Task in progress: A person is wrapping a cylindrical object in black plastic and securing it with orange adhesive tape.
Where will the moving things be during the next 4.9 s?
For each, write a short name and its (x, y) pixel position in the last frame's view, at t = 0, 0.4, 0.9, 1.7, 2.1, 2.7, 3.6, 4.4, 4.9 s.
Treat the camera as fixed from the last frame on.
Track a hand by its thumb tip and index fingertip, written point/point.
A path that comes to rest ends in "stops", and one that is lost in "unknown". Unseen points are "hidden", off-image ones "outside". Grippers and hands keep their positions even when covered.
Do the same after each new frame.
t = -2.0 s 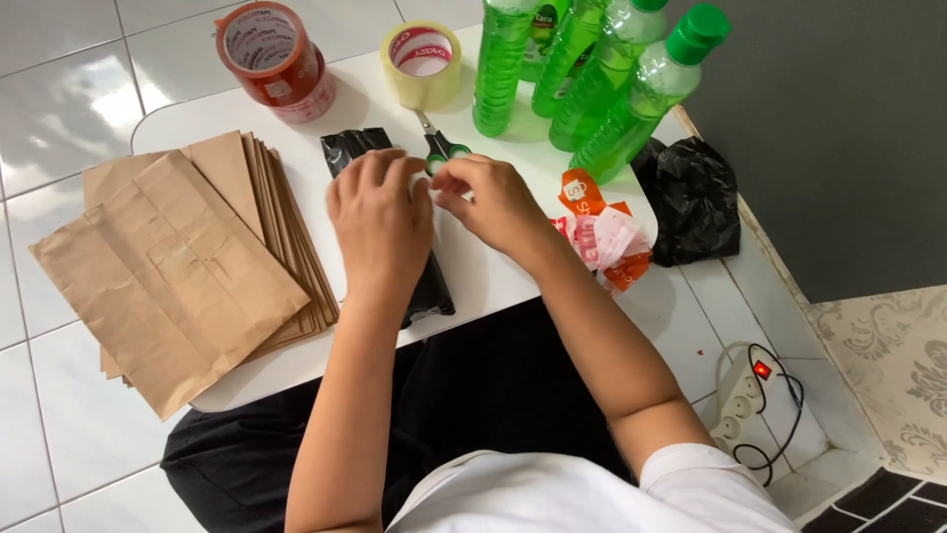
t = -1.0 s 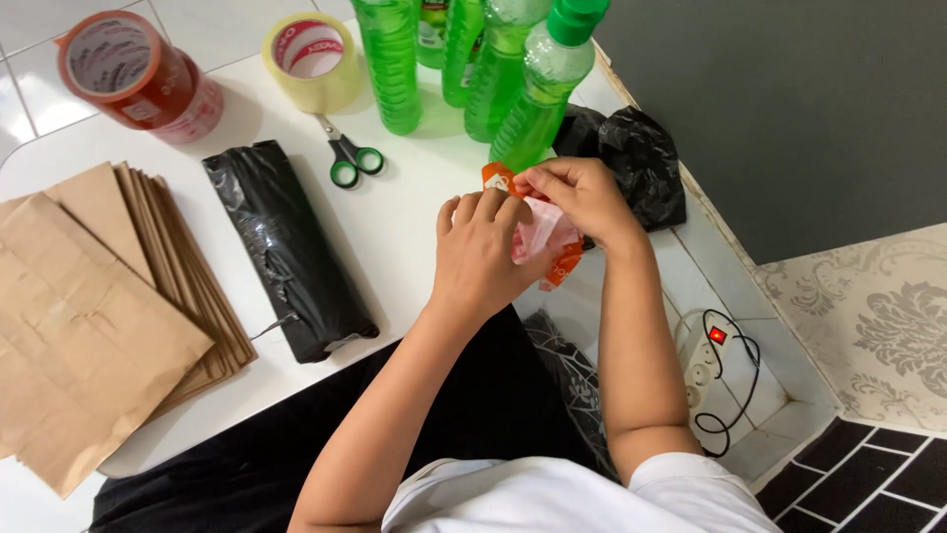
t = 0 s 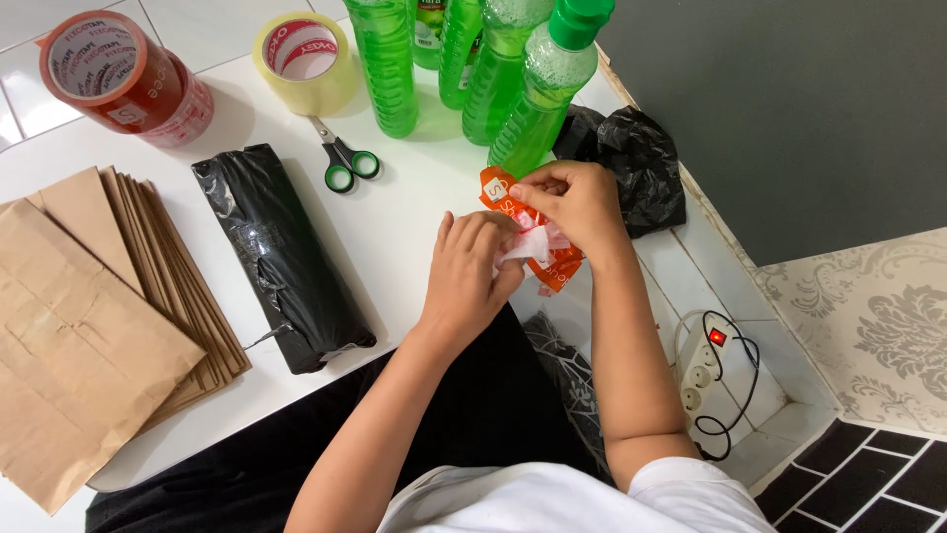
tangle of orange and red-white tape scraps: (533, 237) (529, 237) (537, 249) (537, 261) stops
left hand: (511, 257)/(507, 253) (494, 257)/(493, 259) (568, 358)/(559, 321) (474, 235)/(481, 219) (481, 236)/(480, 223) (496, 205)/(483, 201) (499, 194)/(483, 182) (495, 195)/(493, 189) (504, 208)/(507, 204)
right hand: (519, 194)/(520, 185) (522, 196)/(523, 189) (523, 195)/(522, 189) (514, 206)/(518, 191) (519, 210)/(527, 194) (516, 194)/(520, 195) (506, 174)/(555, 110) (497, 173)/(540, 119) (549, 158)/(574, 138)

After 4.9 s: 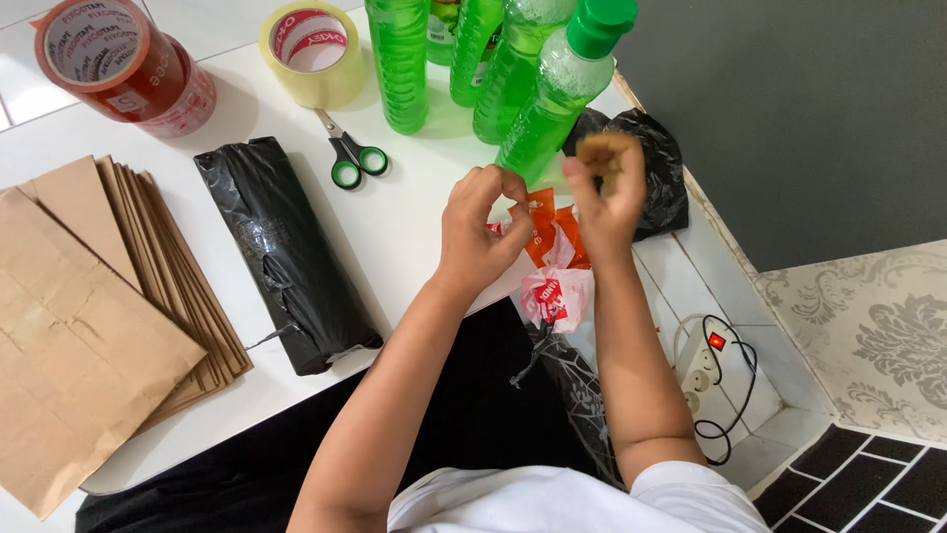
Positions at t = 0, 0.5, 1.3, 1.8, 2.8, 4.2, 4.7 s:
left hand: (518, 209)/(522, 204) (514, 202)/(504, 180) (513, 228)/(517, 210) (509, 218)/(516, 208) (513, 211)/(528, 184) (516, 254)/(525, 252) (511, 247)/(524, 241)
right hand: (564, 158)/(590, 139) (531, 198)/(535, 187) (564, 194)/(564, 195) (575, 188)/(573, 191) (548, 211)/(545, 177) (554, 187)/(542, 188) (557, 183)/(543, 188)

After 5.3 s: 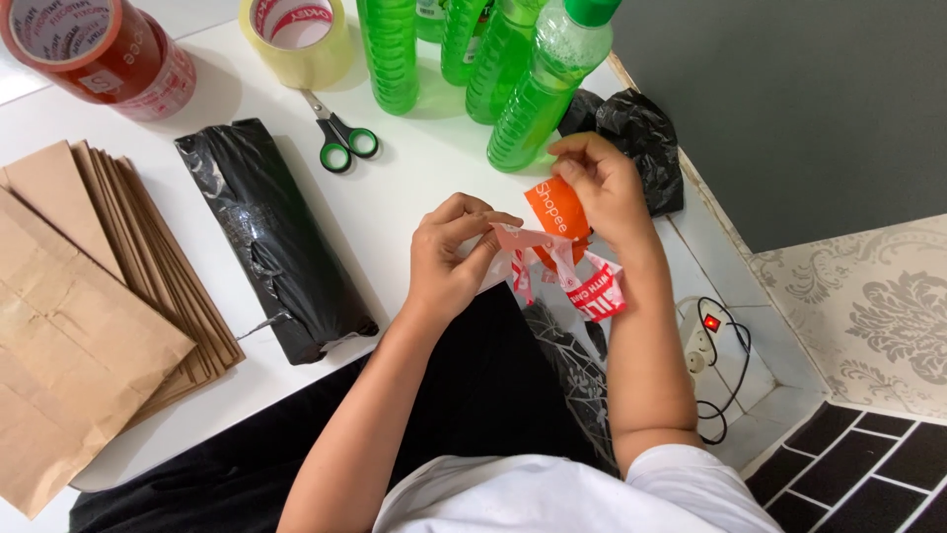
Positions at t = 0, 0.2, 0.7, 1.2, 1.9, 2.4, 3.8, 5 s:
orange Shopee tape strip: (556, 209) (561, 222) (560, 220) (557, 218) (562, 217) (560, 211) (587, 180) (553, 167)
tangle of orange and red-white tape scraps: (562, 269) (562, 271) (558, 273) (522, 257) (491, 252) (492, 250) (514, 237) (495, 276)
left hand: (500, 226)/(518, 223) (502, 224)/(521, 216) (516, 237)/(525, 237) (459, 199)/(469, 206) (407, 192)/(423, 199) (410, 191)/(426, 196) (416, 197)/(438, 190) (410, 332)/(432, 296)
right hand: (563, 159)/(551, 150) (540, 194)/(543, 158) (537, 185)/(543, 165) (537, 182)/(542, 163) (541, 182)/(546, 164) (578, 188)/(583, 193) (618, 155)/(627, 145) (580, 151)/(595, 138)

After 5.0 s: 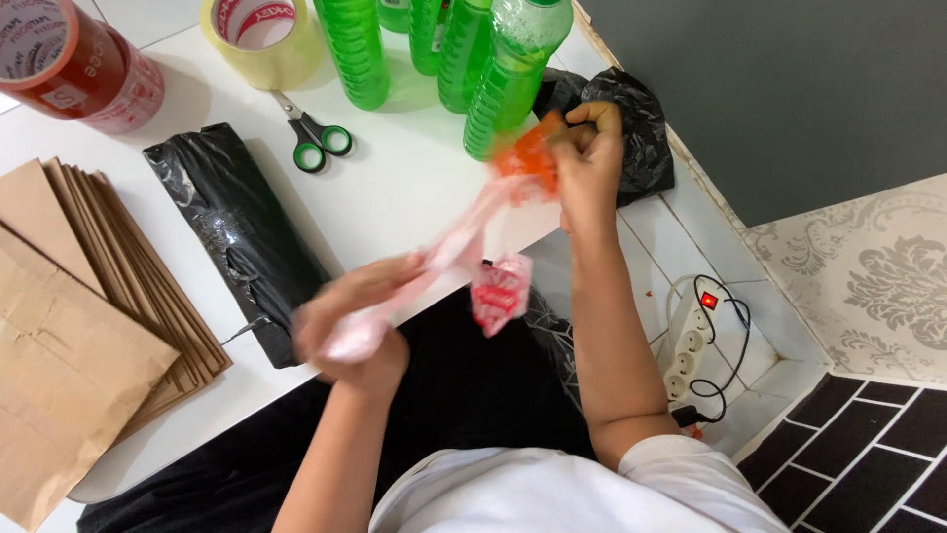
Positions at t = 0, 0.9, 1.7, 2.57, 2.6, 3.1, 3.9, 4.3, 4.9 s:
orange Shopee tape strip: (533, 152) (610, 145) (390, 199) (122, 252) (125, 253) (158, 244) (200, 226) (201, 240) (205, 215)
tangle of orange and red-white tape scraps: (473, 266) (521, 238) (468, 250) stops
left hand: (383, 329)/(404, 292) (497, 203)/(492, 176) (330, 175)/(362, 172) (80, 249)/(85, 237) (83, 252)/(88, 238) (119, 249)/(130, 225) (149, 241)/(142, 240) (180, 242)/(143, 241) (151, 246)/(109, 259)
right hand: (558, 134)/(572, 119) (619, 126)/(666, 82) (381, 211)/(381, 111) (187, 254)/(190, 172) (188, 258)/(188, 173) (185, 275)/(159, 187) (219, 204)/(228, 151) (225, 202)/(237, 146) (257, 165)/(287, 108)

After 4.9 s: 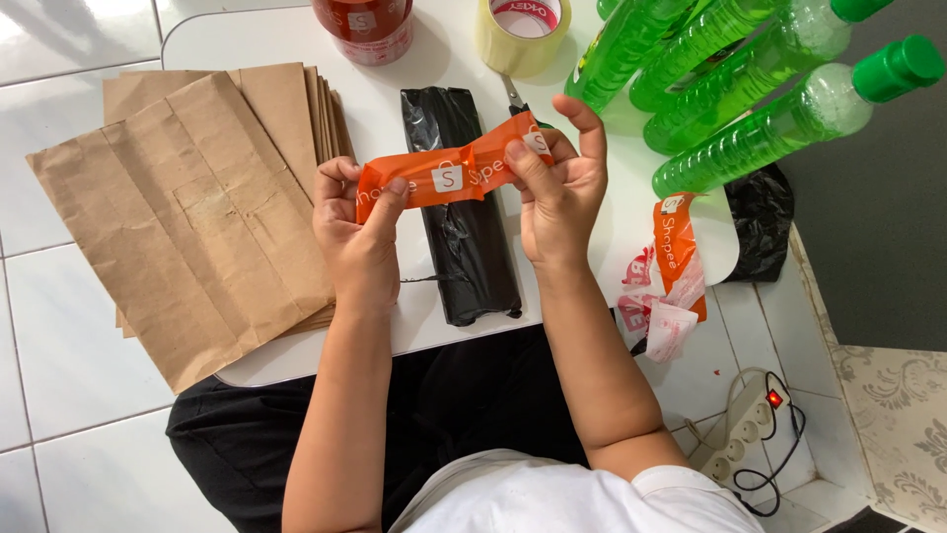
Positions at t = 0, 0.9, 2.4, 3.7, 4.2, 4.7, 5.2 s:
left hand: (398, 182)/(359, 181) (393, 179)/(367, 170) (422, 196)/(424, 194) (418, 191)/(419, 191) (423, 194)/(423, 198) (430, 191)/(428, 198) (424, 202)/(424, 208)
right hand: (515, 145)/(558, 105) (586, 130)/(607, 108) (444, 163)/(443, 176) (443, 166)/(451, 169) (444, 166)/(449, 174) (453, 166)/(452, 170) (444, 164)/(447, 174)

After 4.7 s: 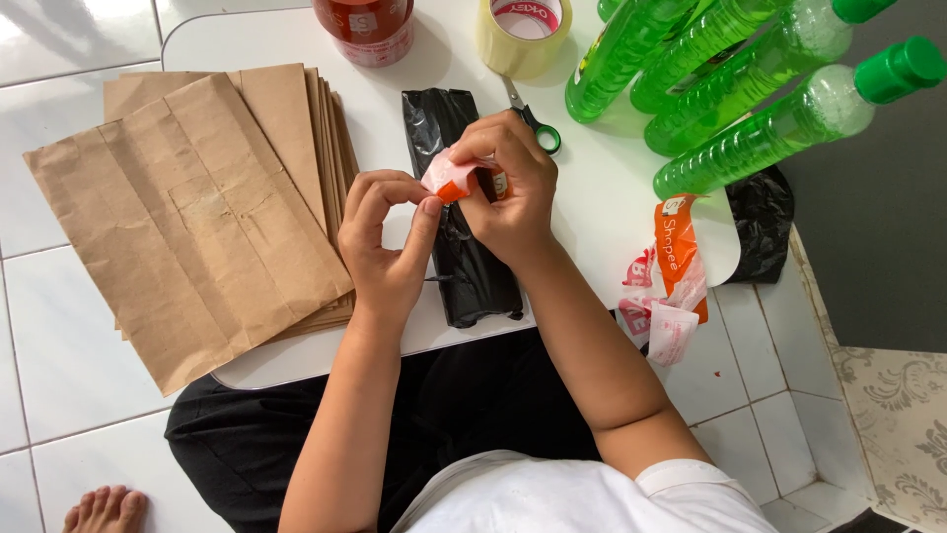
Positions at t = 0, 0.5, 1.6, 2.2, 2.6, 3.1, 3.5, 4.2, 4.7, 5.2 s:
orange Shopee tape strip: (451, 178) (448, 181) (446, 177) (430, 184) (416, 174) (453, 178) (451, 182) (454, 185) (459, 185) (462, 184)
left hand: (433, 192)/(430, 200) (426, 203)/(426, 209) (435, 196)/(431, 196) (394, 198)/(402, 200) (321, 170)/(319, 176) (349, 185)/(322, 171) (347, 189)/(349, 185) (364, 203)/(372, 192) (376, 211)/(387, 195) (389, 212)/(396, 194)
right hand: (455, 167)/(455, 171) (447, 165)/(450, 175) (453, 165)/(447, 176) (441, 174)/(431, 168) (493, 169)/(490, 149) (538, 157)/(557, 119) (533, 161)/(551, 121) (531, 165)/(548, 122) (525, 168)/(538, 133) (515, 176)/(527, 146)

